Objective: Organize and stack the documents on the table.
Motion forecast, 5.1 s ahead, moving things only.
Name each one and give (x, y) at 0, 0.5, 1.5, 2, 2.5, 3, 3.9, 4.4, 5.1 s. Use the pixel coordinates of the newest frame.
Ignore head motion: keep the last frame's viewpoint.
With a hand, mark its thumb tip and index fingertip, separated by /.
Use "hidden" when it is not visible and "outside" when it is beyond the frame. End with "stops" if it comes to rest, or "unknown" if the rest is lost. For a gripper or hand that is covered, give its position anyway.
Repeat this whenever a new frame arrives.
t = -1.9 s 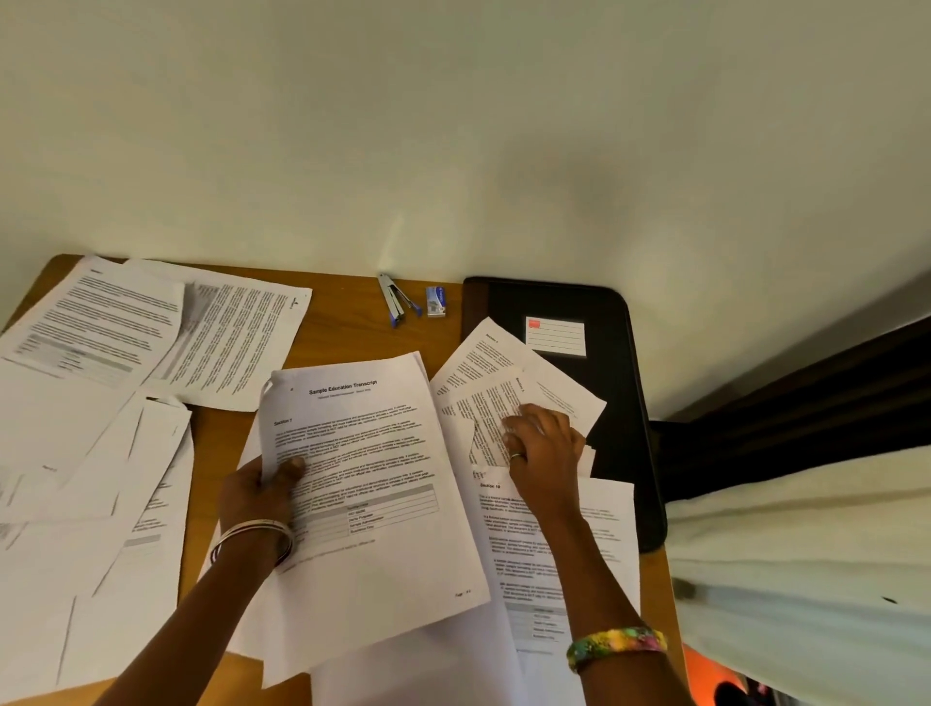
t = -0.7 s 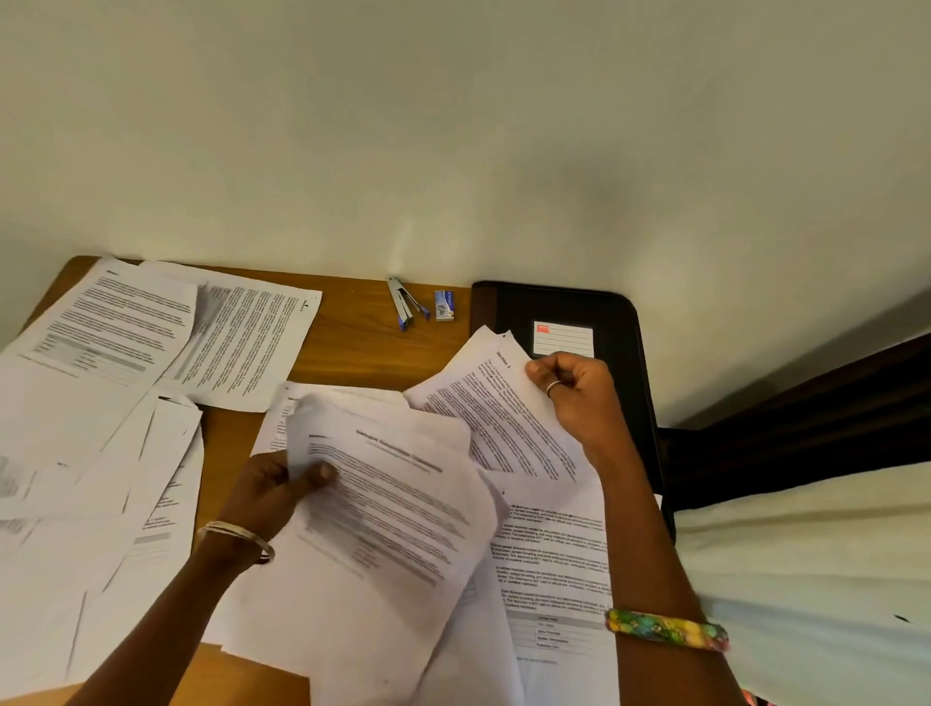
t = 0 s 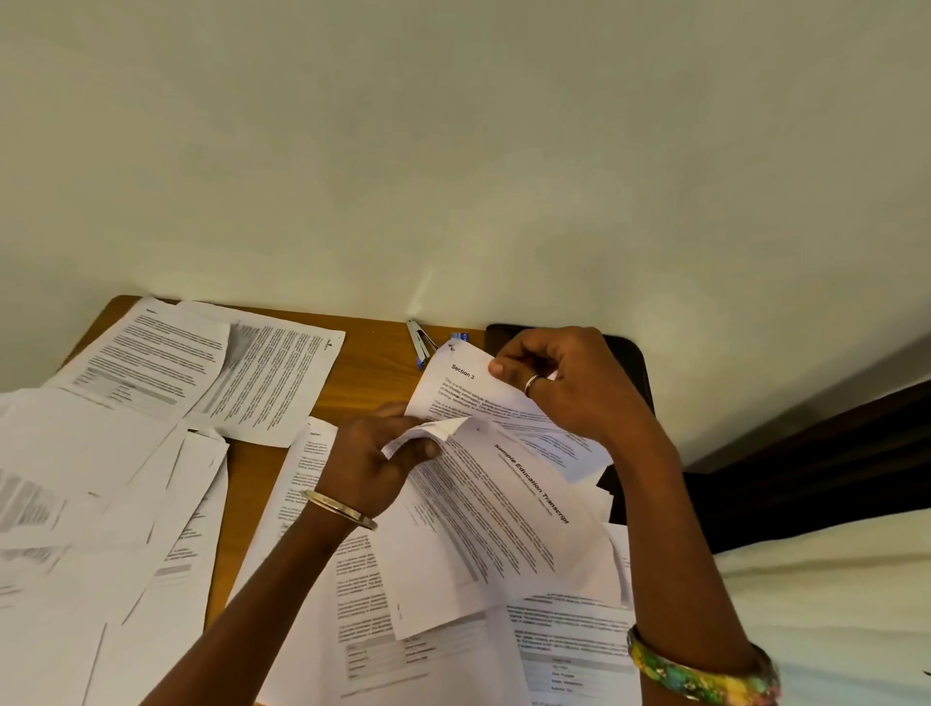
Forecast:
stack of printed documents: (487, 524) (457, 482) (231, 613) (252, 604) (253, 599) (274, 586) (313, 552) (316, 455) (330, 549)
printed sheet of paper: (495, 405) (482, 320) hidden hidden hidden hidden hidden hidden hidden
printed sheet of paper: outside outside outside outside outside outside outside outside (479, 476)
left hand: (436, 438)/(440, 409) (400, 408)/(374, 331) (228, 467)/(242, 383) (230, 416)/(254, 406) (181, 424)/(202, 418) (191, 431)/(213, 425) (213, 433)/(207, 402) (218, 462)/(199, 430) (261, 520)/(248, 501)
right hand: (491, 360)/(492, 367) (521, 239)/(509, 241) (277, 428)/(288, 415) (276, 437)/(278, 361) (402, 442)/(407, 427) (420, 423)/(423, 412) (402, 436)/(418, 414) (394, 470)/(423, 438) (531, 478)/(558, 479)

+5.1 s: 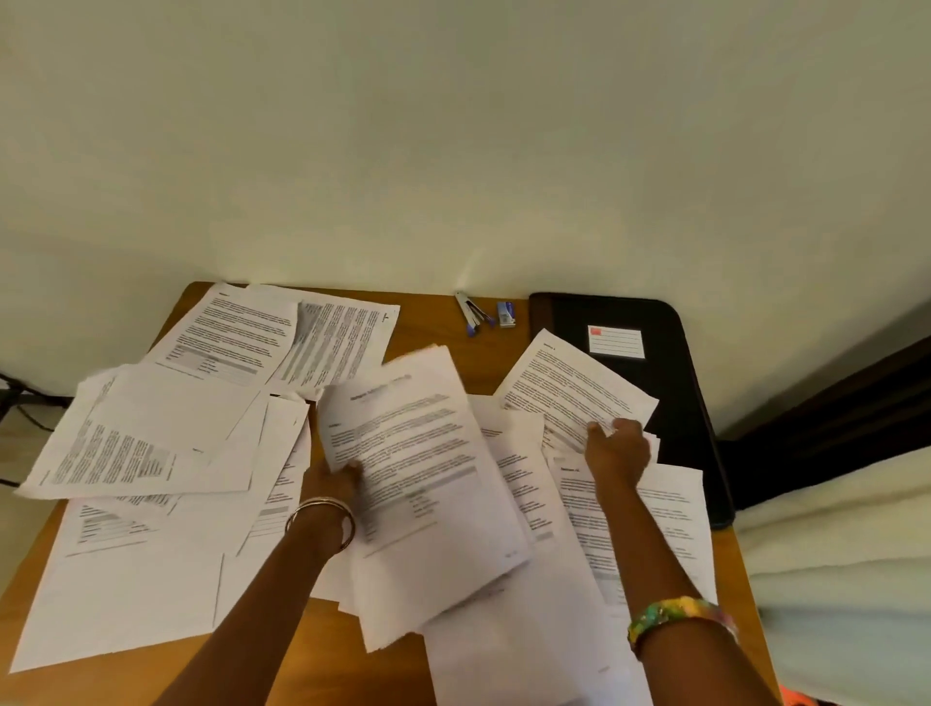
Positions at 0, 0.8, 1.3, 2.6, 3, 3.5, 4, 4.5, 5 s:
stack of printed documents: (419, 488) (447, 484) (447, 480) (397, 433) (437, 471) (425, 496) (435, 504) (449, 401) (414, 410)
printed sheet of paper: (570, 396) (566, 365) (558, 382) (554, 292) (486, 504) hidden hidden hidden hidden
left hand: (362, 462)/(345, 449) (389, 448)/(390, 449) (388, 446)/(390, 449) (359, 388)/(358, 383) (384, 405)/(383, 395) (365, 440)/(362, 429) (385, 459)/(388, 452) (389, 406)/(378, 396) (370, 449)/(360, 439)
right hand: (590, 424)/(613, 426) (548, 405)/(549, 390) (582, 406)/(624, 422) (680, 250)/(678, 245) (523, 357)/(521, 355) (483, 401)/(497, 399) (503, 426)/(519, 405) (505, 412)/(517, 385) (483, 431)/(496, 408)

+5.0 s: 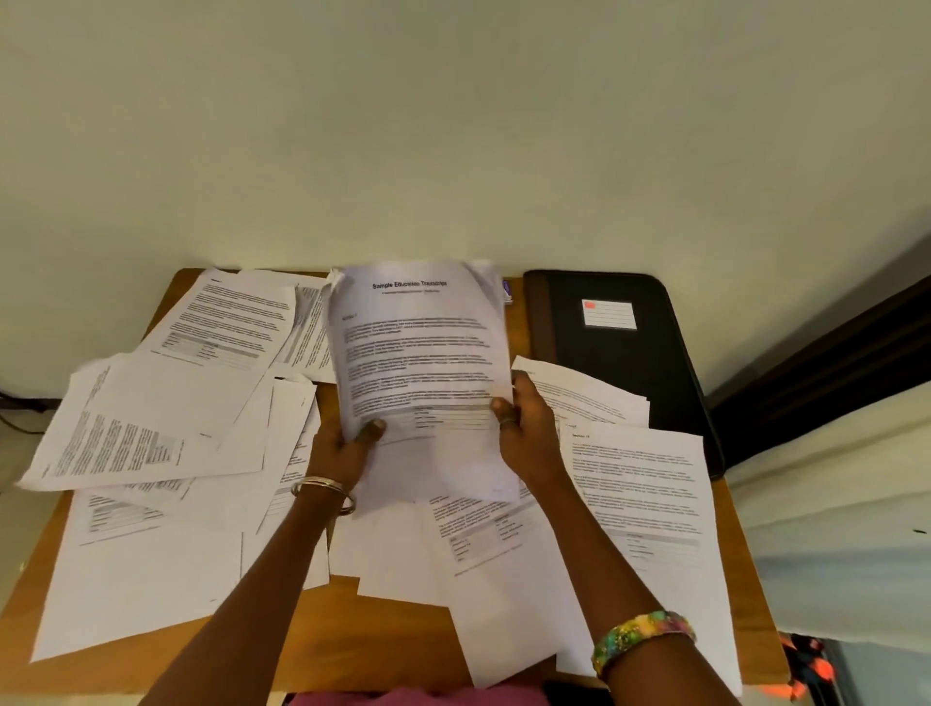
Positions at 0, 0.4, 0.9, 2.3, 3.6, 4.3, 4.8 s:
stack of printed documents: (425, 381) (389, 405) (420, 411) (438, 401) (415, 400) (433, 443) (435, 357)
printed sheet of paper: (585, 400) (583, 406) (584, 385) (576, 355) (538, 387) (496, 446) hidden
left hand: (383, 421)/(371, 414) (355, 445)/(345, 433) (382, 434)/(369, 426) (397, 423)/(391, 414) (374, 433)/(370, 409) (382, 451)/(371, 423) (363, 400)/(347, 377)
right hand: (494, 398)/(504, 377) (544, 425)/(568, 401) (562, 403)/(570, 392) (623, 345)/(628, 348) (551, 364)/(559, 352) (504, 397)/(506, 389) (492, 372)/(516, 356)

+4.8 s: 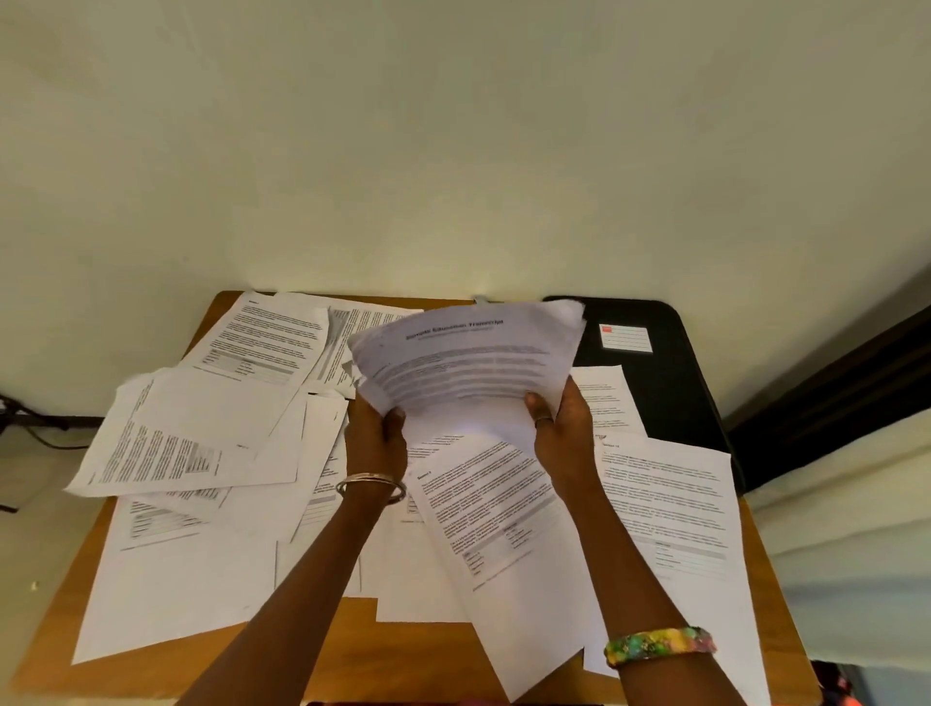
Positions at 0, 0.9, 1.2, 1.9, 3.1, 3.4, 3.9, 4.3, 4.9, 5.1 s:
stack of printed documents: (468, 371) (461, 484) (466, 482) (477, 509) (475, 515) (473, 522) (477, 529) stops
left hand: (400, 411)/(385, 390) (413, 442)/(407, 431) (418, 442)/(413, 432) (435, 448)/(439, 439) (448, 447)/(450, 440) (449, 451)/(452, 443) (449, 457)/(450, 446) (453, 464)/(461, 450) stops
right hand: (524, 384)/(543, 372) (516, 447)/(512, 434) (544, 362)/(537, 381) (559, 373)/(573, 377) (474, 384)/(475, 365) (486, 363)/(473, 365) (492, 391)/(477, 384) (511, 403)/(497, 400) (493, 388)/(494, 401) (494, 382)/(489, 396)

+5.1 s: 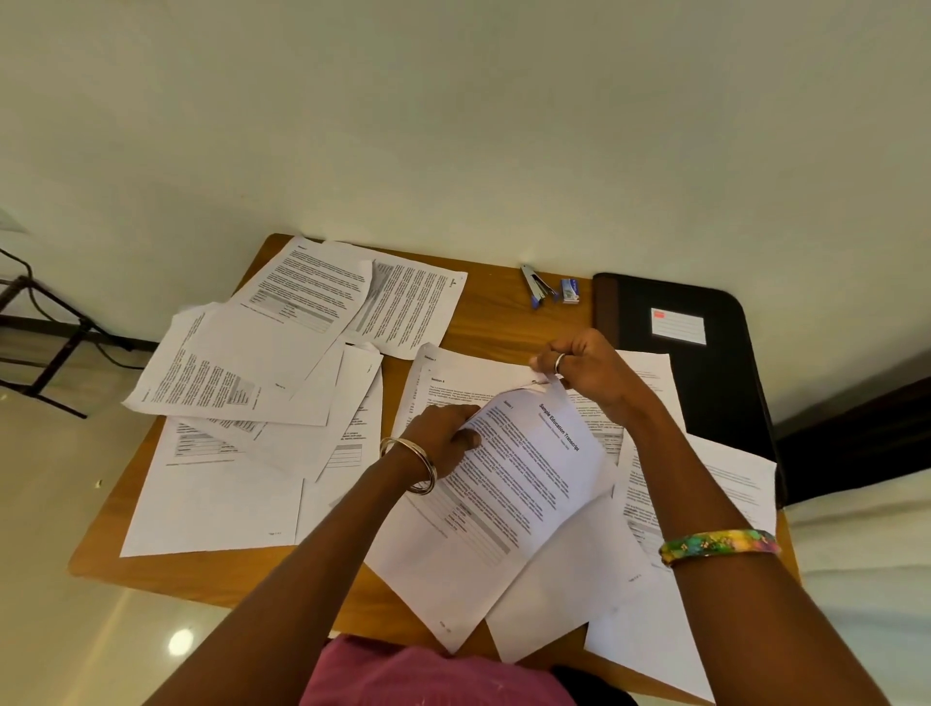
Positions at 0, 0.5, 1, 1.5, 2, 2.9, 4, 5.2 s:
stack of printed documents: (492, 502) (494, 501) (496, 470) (515, 345) (471, 332) (320, 311) (412, 315) (492, 337)
printed sheet of paper: (618, 410) (618, 410) (618, 410) (618, 410) (618, 410) (618, 410) (611, 329) (716, 283)
printed sheet of paper: (564, 575) (564, 575) (564, 575) (564, 575) (564, 575) (579, 479) (575, 513) (575, 513)
left hand: (479, 426)/(487, 413) (486, 425)/(489, 414) (466, 411)/(465, 404) (457, 348)/(441, 342) (423, 358)/(420, 340) (306, 339)/(291, 335) (389, 337)/(373, 336) (456, 355)/(439, 344)
right hand: (533, 353)/(526, 367) (525, 346)/(524, 355) (590, 367)/(643, 370) (574, 366)/(574, 349) (551, 326)/(547, 324) (473, 436)/(489, 409) (610, 397)/(632, 374) (735, 300)/(736, 288)

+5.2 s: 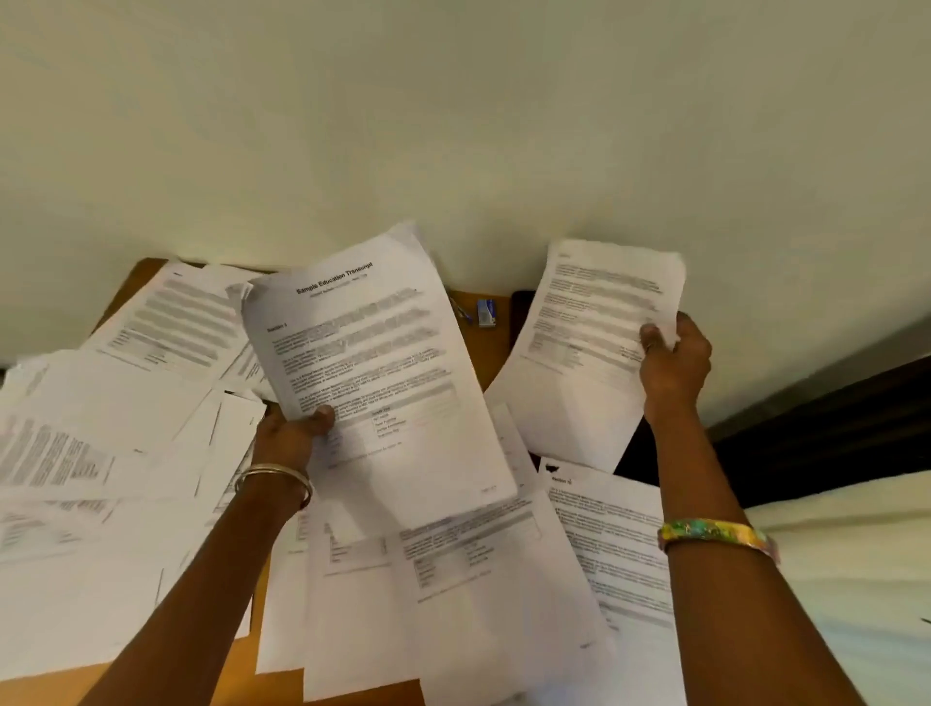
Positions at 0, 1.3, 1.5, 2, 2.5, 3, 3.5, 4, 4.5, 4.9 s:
stack of printed documents: (381, 381) (397, 495) (403, 490) (414, 389) (413, 422) (387, 490) (223, 458) (222, 491) (215, 492) (226, 491)
printed sheet of paper: (589, 349) (520, 531) (511, 515) hidden hidden hidden hidden hidden hidden hidden
printed sheet of paper: (502, 575) (502, 575) (502, 575) (502, 575) (502, 575) (502, 575) (517, 542) (526, 527) stops
printed sheet of paper: (356, 604) (356, 604) (356, 604) (356, 604) (356, 604) (356, 604) (356, 604) (366, 553) (379, 564) (392, 555)
left hand: (334, 408)/(318, 393) (335, 469)/(335, 444) (337, 467)/(333, 455) (319, 413)/(284, 388) (344, 450)/(334, 416) (331, 501)/(333, 482) (157, 494)/(166, 477) (150, 525)/(162, 498) (145, 525)/(153, 503) (156, 522)/(165, 499)
right hand: (650, 327)/(652, 313) (491, 421)/(492, 409) (521, 418)/(504, 420) (485, 421)/(528, 376) (489, 445)/(505, 415) (483, 485)/(500, 465) (435, 534)/(443, 482) (363, 533)/(365, 485) (366, 543)/(374, 489) (368, 547)/(375, 491)

